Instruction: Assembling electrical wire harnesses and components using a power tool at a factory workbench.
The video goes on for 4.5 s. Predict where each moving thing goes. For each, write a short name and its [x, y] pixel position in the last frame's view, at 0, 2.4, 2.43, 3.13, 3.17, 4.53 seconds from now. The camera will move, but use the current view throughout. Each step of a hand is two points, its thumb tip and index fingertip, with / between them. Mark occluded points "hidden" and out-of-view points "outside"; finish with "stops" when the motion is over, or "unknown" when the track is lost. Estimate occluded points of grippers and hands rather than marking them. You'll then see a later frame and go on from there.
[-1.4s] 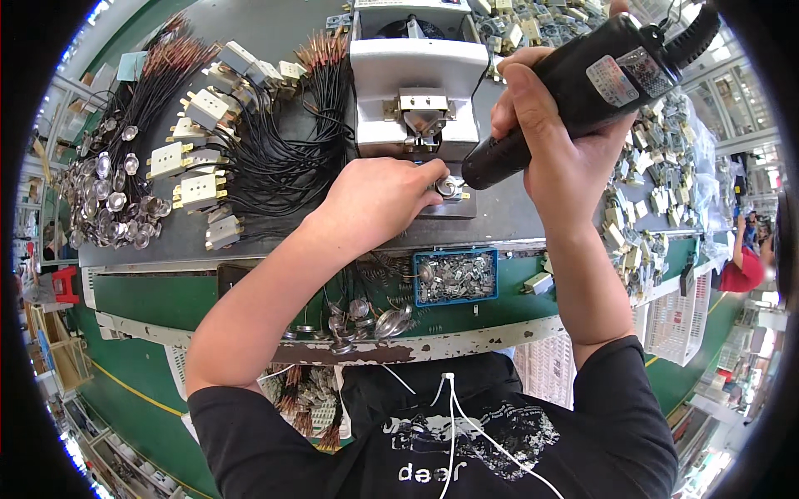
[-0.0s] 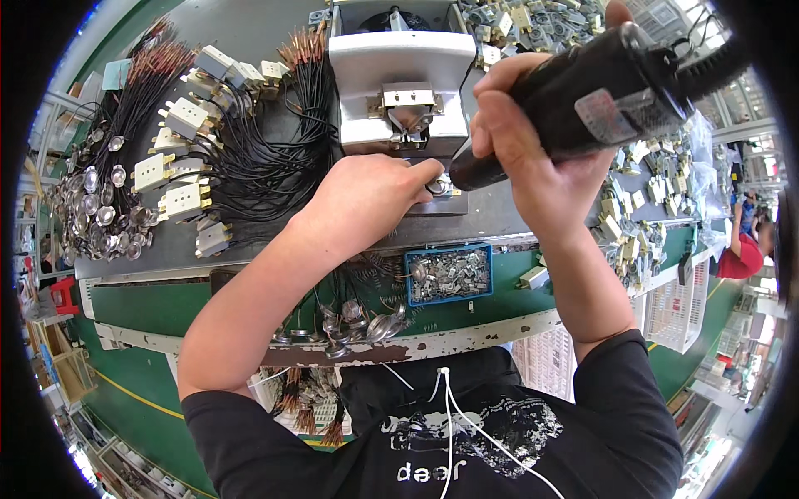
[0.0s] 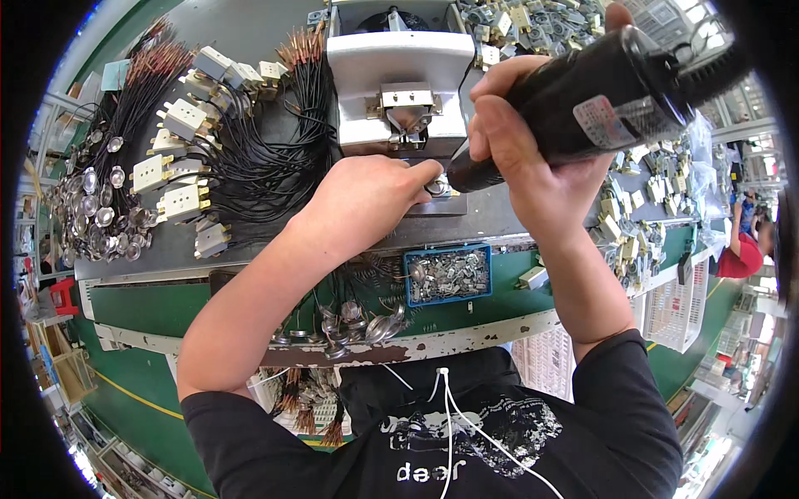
black electric screwdriver: [581, 109] [426, 40] [433, 27] [463, 18] stops
left hand: [419, 196]/[420, 180] [407, 193]/[397, 188] [407, 194]/[396, 189] [421, 204]/[413, 190] stops
right hand: [487, 98]/[585, 9] outside outside outside outside outside

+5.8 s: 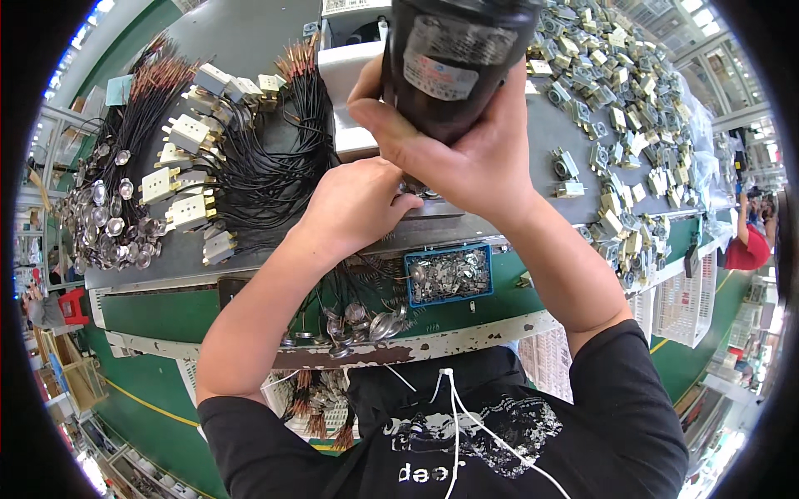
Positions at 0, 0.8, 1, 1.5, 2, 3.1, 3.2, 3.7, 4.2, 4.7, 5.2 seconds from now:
black electric screwdriver: [449, 69] [598, 72] [611, 70] [521, 55] stops
thermostat switch body with brass terminals: hidden [449, 189] [434, 208] [272, 159] [210, 220] [201, 235] stops
thermostat switch body with brass terminals: [563, 165] [563, 165] [563, 165] [569, 166] [544, 166] [441, 196] [426, 193] [428, 187] stops
black capillary wire with metal disc: hidden hidden hidden hidden hidden hidden hidden hidden [413, 222] [393, 289] [455, 274]
left hand: [414, 199]/[395, 184] [430, 210]/[439, 180] [418, 227]/[431, 203] [261, 180]/[239, 121] [201, 191]/[187, 171] [303, 185]/[305, 165] [302, 187]/[305, 167] [304, 279]/[310, 266] [334, 183]/[328, 171] stops
right hand: [362, 116]/[392, 47] [582, 51]/[613, 15] [581, 30]/[603, 23] [561, 152]/[573, 134] [537, 174]/[530, 129] [449, 214]/[441, 187] [437, 206]/[435, 182] [421, 255]/[404, 206] [434, 241]/[434, 218] [405, 309]/[410, 273] [446, 291]/[417, 261]

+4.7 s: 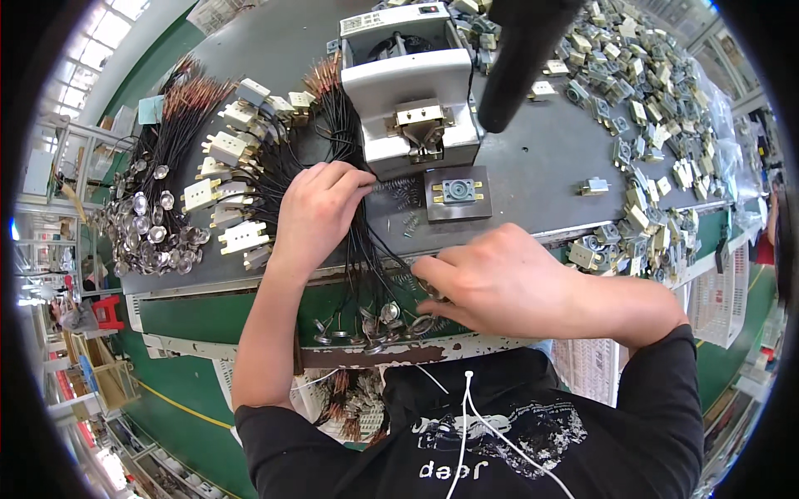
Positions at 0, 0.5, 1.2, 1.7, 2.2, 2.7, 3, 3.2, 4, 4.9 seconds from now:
black capillary wire with metal disc: [424, 289] [485, 274] [516, 236] [517, 236] [499, 209] [481, 174] [469, 209] [474, 203] [458, 233] [456, 252]
left hand: [364, 191]/[364, 183] [363, 194]/[362, 183] [447, 198]/[445, 187] [453, 199]/[449, 189] [428, 231]/[438, 217] [425, 218]/[429, 204] [415, 230]/[421, 214] [433, 232]/[430, 215] [438, 251]/[454, 219] [442, 266]/[454, 240]
right hand: [436, 308]/[441, 273] [476, 291]/[448, 263] [494, 253]/[485, 218] [505, 256]/[503, 215] [496, 218]/[482, 203] [499, 162]/[468, 155] [470, 215]/[452, 204] [472, 224]/[461, 188] [487, 217]/[474, 165] [476, 196]/[471, 176]

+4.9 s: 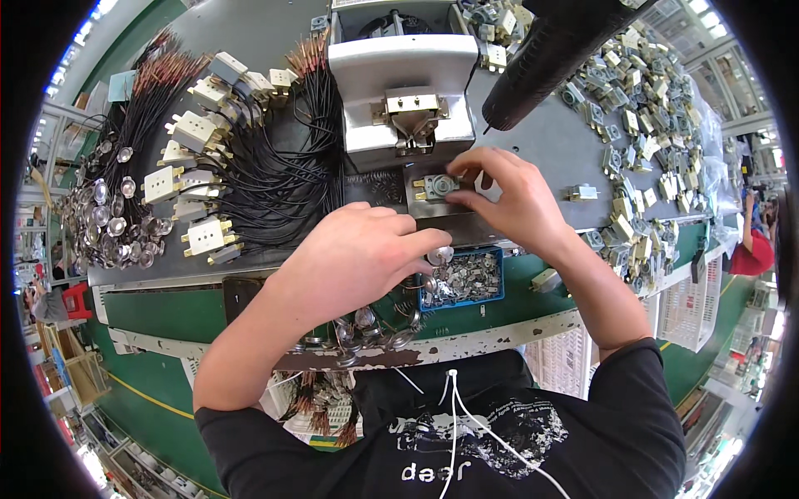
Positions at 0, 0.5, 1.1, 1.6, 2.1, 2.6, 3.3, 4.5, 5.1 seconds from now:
black electric screwdriver: [556, 56] [556, 56] [587, 69] [563, 35] [557, 32] [606, 76] [574, 86] [581, 104] [608, 121]
black capillary wire with metal disc: [439, 254] [443, 187] stops
left hand: [424, 269]/[437, 241] [427, 201]/[437, 173] [431, 202]/[432, 176] [433, 204]/[436, 176] [434, 203]/[438, 174] [438, 205]/[438, 177] [434, 203]/[433, 175] [432, 205]/[437, 180] [454, 282]/[459, 277]

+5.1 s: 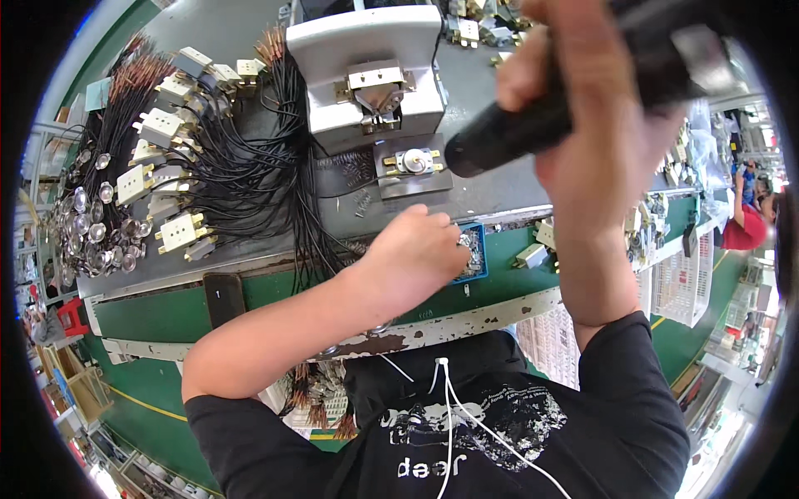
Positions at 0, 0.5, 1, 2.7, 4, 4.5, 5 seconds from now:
black electric screwdriver: [587, 87] [563, 19] outside [452, 32] [604, 49] [451, 24] [451, 24]
thermostat switch body with brass terminals: [413, 162] [413, 162] [413, 162] hidden [434, 170] [195, 100] [157, 128]
thermostat switch body with brass terminals: [570, 164] [570, 164] [570, 164] [570, 164] [570, 164] [570, 164] [526, 160]
left hand: [436, 263]/[441, 258] [439, 266]/[441, 258] [442, 266]/[445, 258] [392, 189]/[390, 180] [409, 196]/[416, 163] [225, 119]/[223, 84] [324, 185]/[326, 176]
right hand: [553, 5]/[547, 3] outside outside [339, 36]/outside outside [567, 155]/[569, 123] [524, 184]/[520, 160]

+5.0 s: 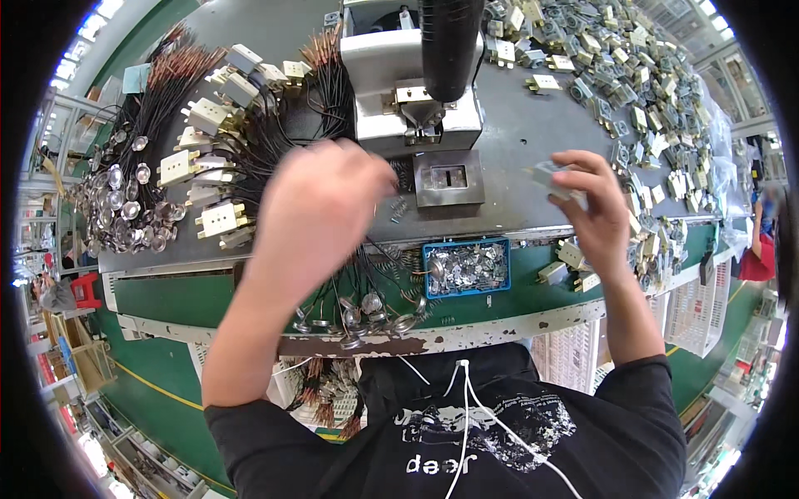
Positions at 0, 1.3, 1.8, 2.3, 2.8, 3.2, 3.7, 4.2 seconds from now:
thermostat switch body with brass terminals: [553, 178] [445, 176] [451, 176] [451, 176] [451, 176] [469, 178] [446, 178] [445, 176]
black capillary wire with metal disc: hidden hidden [366, 258] [454, 250] [504, 248] stops
left hand: [364, 187]/[367, 179] [375, 189]/[377, 171] [352, 183]/[352, 164] [340, 172]/[331, 162] [420, 187]/[415, 174] [396, 200]/[392, 187] [410, 188]/[402, 179] [416, 185]/[413, 177]
right hand: [550, 202]/[548, 179] [473, 190]/[464, 177] [408, 278]/[373, 244] [452, 267]/[436, 249] [483, 217]/[473, 199] [473, 201]/[464, 180] [466, 196]/[454, 177] [460, 195]/[449, 176]

